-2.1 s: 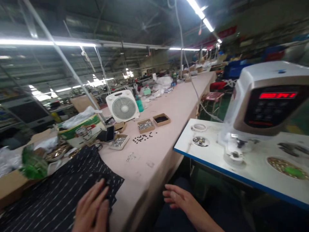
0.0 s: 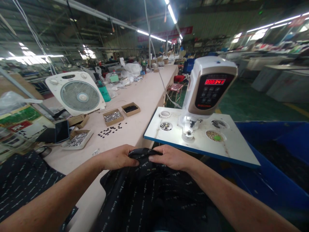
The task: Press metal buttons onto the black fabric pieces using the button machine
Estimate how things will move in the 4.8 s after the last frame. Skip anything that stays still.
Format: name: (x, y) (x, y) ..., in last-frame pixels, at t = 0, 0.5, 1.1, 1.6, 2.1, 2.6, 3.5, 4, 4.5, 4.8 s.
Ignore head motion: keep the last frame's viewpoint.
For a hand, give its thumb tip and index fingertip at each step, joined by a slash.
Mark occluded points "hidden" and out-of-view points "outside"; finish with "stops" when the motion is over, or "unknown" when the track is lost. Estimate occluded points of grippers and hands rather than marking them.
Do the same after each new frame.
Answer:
black patterned fabric piece: (147, 190) (145, 190) (159, 199) (157, 200) (156, 196) (145, 186) hidden hidden (162, 184) (164, 213)
small black button cap: hidden hidden hidden hidden hidden hidden (114, 131) (114, 130) (136, 154) (160, 182)
left hand: (139, 166)/(145, 164) (142, 164)/(147, 151) (147, 170)/(153, 169) (156, 179)/(157, 178) (152, 174)/(155, 174) (147, 174)/(150, 172) unknown
right hand: (149, 159)/(151, 163) (159, 165)/(156, 165) (161, 177)/(153, 169) (159, 173)/(153, 166) (160, 178)/(150, 164) (153, 172)/(145, 162) (115, 131)/(114, 132) (115, 131)/(114, 133) (132, 147)/(132, 147) (160, 185)/(161, 180)

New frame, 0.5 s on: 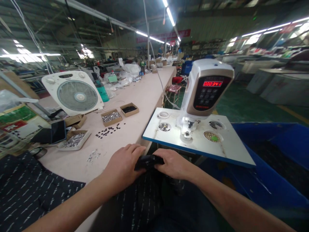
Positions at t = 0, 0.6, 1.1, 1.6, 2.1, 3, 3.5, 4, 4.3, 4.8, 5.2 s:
black patterned fabric piece: (144, 190) (157, 199) (156, 199) (154, 196) (143, 186) hidden hidden (161, 184) (163, 212) (169, 225) outside
small black button cap: hidden hidden hidden hidden hidden (112, 131) (113, 129) (135, 154) (159, 182) (164, 209) (163, 213)
left hand: (141, 164)/(146, 151) (145, 170)/(152, 169) (155, 179)/(156, 177) (151, 173)/(154, 174) (146, 174)/(149, 172) unknown
right hand: (158, 165)/(155, 165) (160, 177)/(152, 169) (158, 172)/(152, 166) (158, 177)/(149, 164) (151, 172)/(144, 162) (113, 131)/(113, 132) (113, 131)/(112, 132) (131, 147)/(131, 147) (158, 185)/(160, 180) (166, 211)/(163, 202) (165, 216)/(162, 208)

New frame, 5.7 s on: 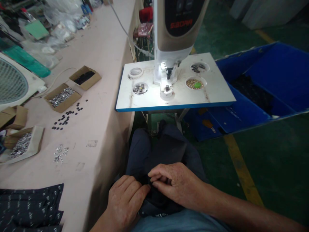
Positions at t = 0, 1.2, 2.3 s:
black patterned fabric piece: (157, 198) (151, 174) (161, 151)
left hand: (143, 193)/(151, 189) (148, 180)/(147, 183) (166, 150)/(163, 150)
right hand: (156, 183)/(147, 179) (159, 180)/(145, 170) (167, 150)/(157, 138)

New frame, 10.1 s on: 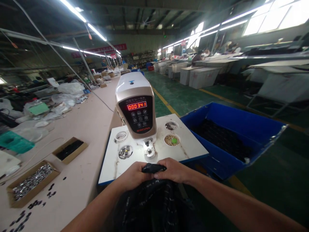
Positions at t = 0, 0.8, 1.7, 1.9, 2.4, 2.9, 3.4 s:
black patterned fabric piece: (152, 197) (151, 174) (150, 173) (151, 177) (150, 179) stops
left hand: (156, 176)/(154, 179) (150, 152)/(150, 153) (150, 150)/(149, 150) (149, 150)/(148, 151) (146, 149)/(145, 150) stops
right hand: (155, 177)/(157, 176) (151, 151)/(152, 152) (149, 146)/(149, 148) (149, 146)/(150, 149) (150, 145)/(149, 145) (151, 145)/(151, 143) (151, 145)/(153, 146)

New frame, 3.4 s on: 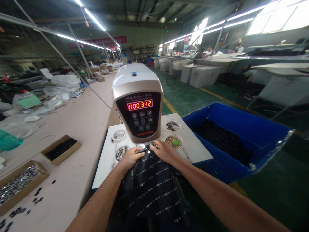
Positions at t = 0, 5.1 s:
right hand: (152, 147)/(154, 148) outside

